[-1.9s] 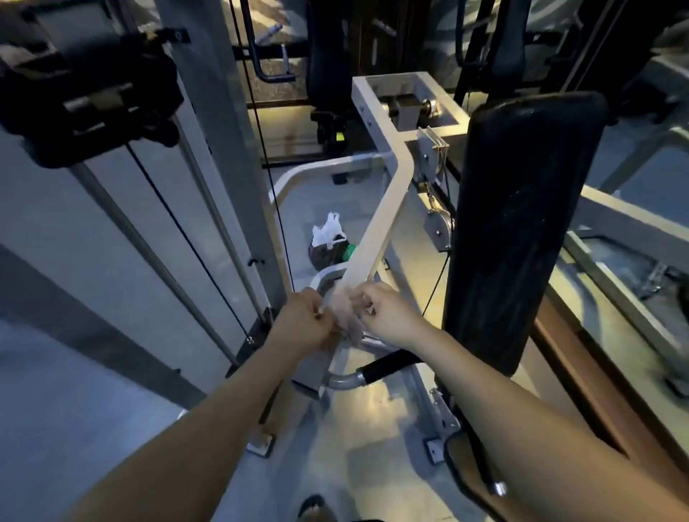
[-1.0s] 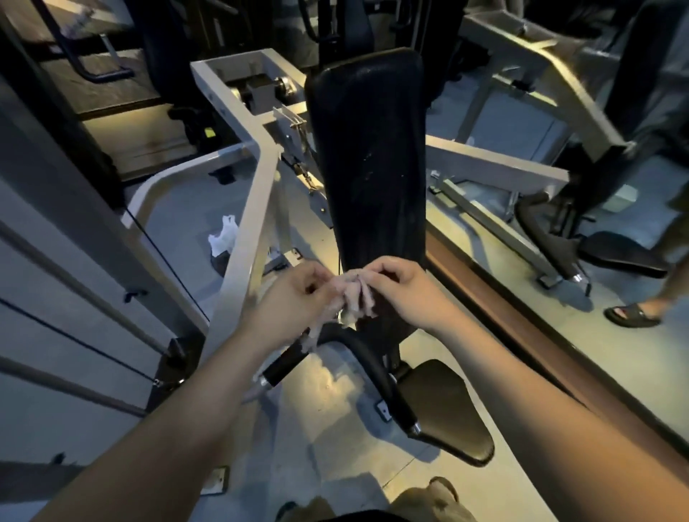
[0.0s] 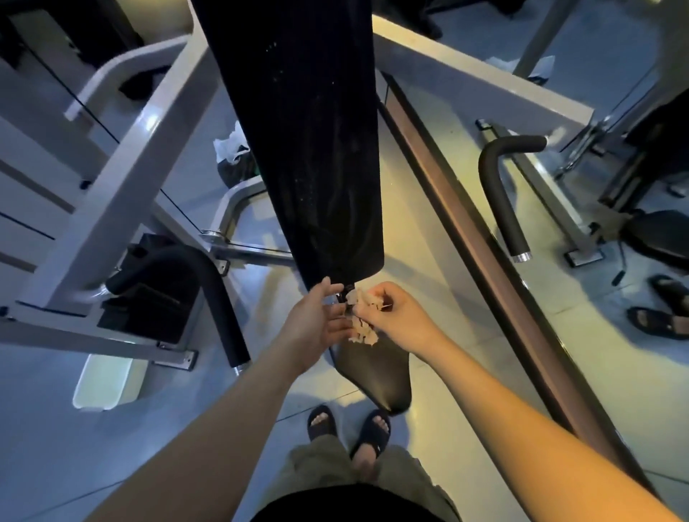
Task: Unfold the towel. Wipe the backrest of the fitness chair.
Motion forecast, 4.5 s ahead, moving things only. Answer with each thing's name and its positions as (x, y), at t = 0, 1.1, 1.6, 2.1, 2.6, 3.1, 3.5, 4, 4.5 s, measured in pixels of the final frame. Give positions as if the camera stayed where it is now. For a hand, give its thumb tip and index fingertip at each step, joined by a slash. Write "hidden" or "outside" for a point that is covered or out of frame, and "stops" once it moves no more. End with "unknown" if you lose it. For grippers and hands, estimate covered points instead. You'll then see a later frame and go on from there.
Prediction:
small beige towel: (365, 316) (368, 292) (366, 278) (338, 275) (345, 272) (325, 272) (321, 271) (311, 282) (310, 291)
left hand: (328, 281)/(346, 292) (306, 291)/(311, 290) (299, 276)/(303, 266) (303, 283)/(298, 263) (299, 287)/(306, 278) (298, 291)/(303, 278) stops
right hand: (355, 306)/(366, 305) (369, 288)/(366, 286) (368, 281)/(368, 276) (340, 284)/(337, 276) (341, 278)/(343, 270) (332, 279)/(327, 269) (327, 277)/(321, 270) (316, 286)/(311, 280) (312, 294)/(308, 287)

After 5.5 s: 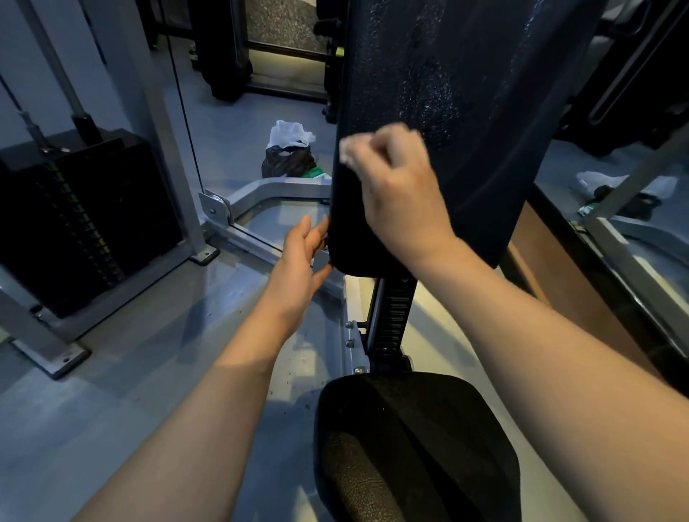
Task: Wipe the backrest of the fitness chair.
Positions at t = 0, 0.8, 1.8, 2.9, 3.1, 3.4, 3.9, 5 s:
small beige towel: (349, 152) (339, 263) (435, 247) (414, 265) (478, 263) (458, 263) (514, 244) (433, 289)
left hand: (303, 221)/(331, 217) (299, 220)/(340, 225) (342, 235)/(335, 221) (367, 251)/(365, 230) (365, 253)/(344, 223) (361, 244)/(337, 229) (362, 245)/(338, 234) (356, 246)/(332, 230)
right hand: (363, 162)/(351, 149) (357, 294)/(338, 267) (444, 261)/(442, 234) (415, 292)/(412, 271) (476, 279)/(477, 266) (460, 286)/(458, 270) (499, 252)/(498, 234) (442, 285)/(441, 282)

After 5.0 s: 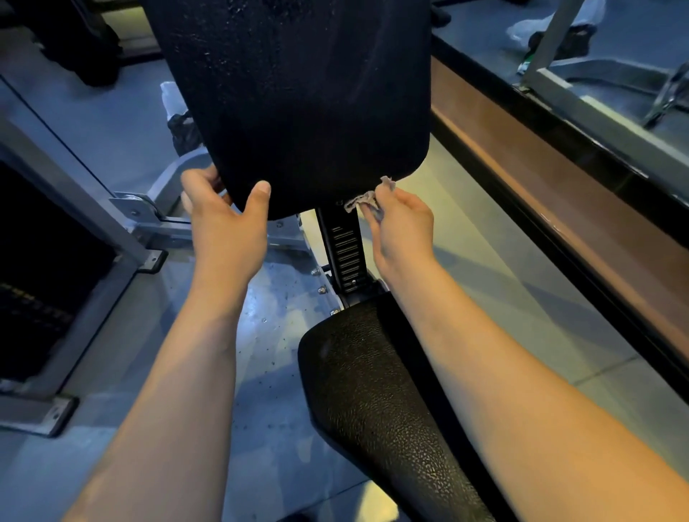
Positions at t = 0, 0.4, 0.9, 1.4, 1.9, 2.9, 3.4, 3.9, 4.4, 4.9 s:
small beige towel: (369, 198) (359, 202) (338, 210) (396, 185) (368, 199) (308, 231) (304, 224) (224, 205) (194, 158) (220, 175)
left hand: (258, 180)/(223, 171) (259, 180)/(224, 170) (260, 181)/(223, 172) (256, 184)/(223, 170) (244, 193)/(226, 166) (297, 226)/(306, 217) (299, 230)/(305, 214) (238, 224)/(230, 196) (205, 189)/(194, 156) (222, 188)/(217, 176)
right hand: (378, 190)/(375, 187) (346, 216)/(346, 197) (333, 225)/(338, 216) (378, 200)/(388, 185) (358, 212)/(360, 198) (336, 206)/(325, 193) (333, 203)/(320, 175) (324, 198)/(317, 173) (327, 205)/(319, 177) (308, 193)/(295, 163)

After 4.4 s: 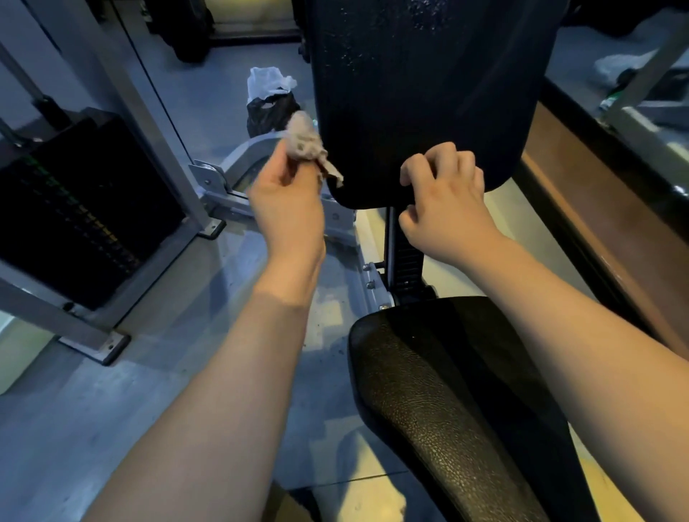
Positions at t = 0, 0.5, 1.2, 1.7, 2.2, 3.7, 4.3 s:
small beige towel: (308, 144) (325, 163) (324, 116) (323, 70) (329, 76) (393, 28) outside
left hand: (309, 173)/(308, 142) (323, 174)/(323, 164) (344, 135)/(321, 110) (322, 82)/(322, 78) (327, 99)/(331, 87) (367, 43)/(388, 49) outside
right hand: (410, 206)/(409, 179) (398, 192)/(392, 164) (385, 155)/(393, 138) (385, 157)/(391, 135) (384, 157)/(392, 133) (386, 165)/(393, 135) (441, 168)/(433, 129)

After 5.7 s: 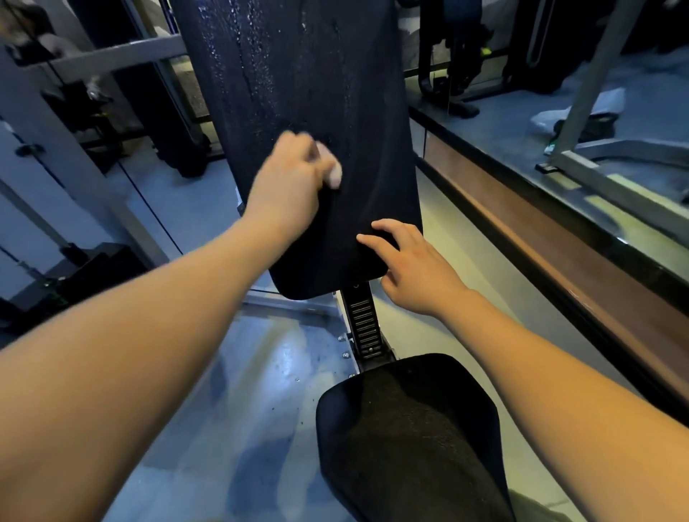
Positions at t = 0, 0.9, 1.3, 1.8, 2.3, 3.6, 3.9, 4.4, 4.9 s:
small beige towel: (328, 167) (328, 217) (360, 196) (364, 167) (327, 167) (326, 246) (371, 220) (343, 230) (332, 236)
left hand: (311, 177)/(322, 179) (276, 216)/(277, 212) (287, 237)/(264, 205) (284, 229)/(233, 191) (283, 232)/(238, 193) (302, 231)/(233, 199) stops
right hand: (388, 273)/(366, 234) (323, 236)/(332, 213) (365, 193)/(382, 166) (364, 176)/(378, 147) (331, 188)/(322, 170) (330, 258)/(320, 243) (378, 238)/(366, 221) (353, 246)/(340, 230) (345, 245)/(332, 238)

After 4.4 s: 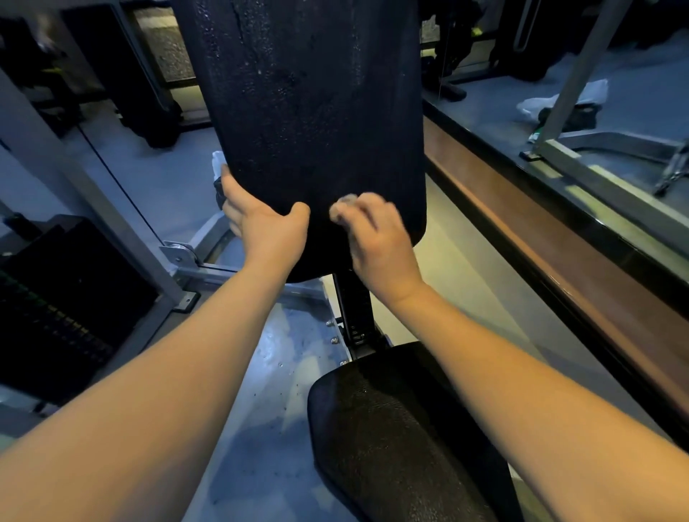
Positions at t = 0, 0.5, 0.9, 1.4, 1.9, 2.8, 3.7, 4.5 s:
small beige towel: (344, 207) (333, 213) (369, 200) (385, 151) (422, 49) (421, 142) hidden hidden
left hand: (297, 205)/(225, 162) (298, 206)/(225, 166) (310, 187)/(230, 161) (307, 188)/(225, 165) stops
right hand: (356, 225)/(341, 206) (347, 223)/(333, 214) (382, 212)/(370, 204) (394, 151)/(387, 154) (426, 66)/(417, 60) (427, 158)/(419, 146) (427, 170)/(408, 168) (435, 109)/(412, 102)

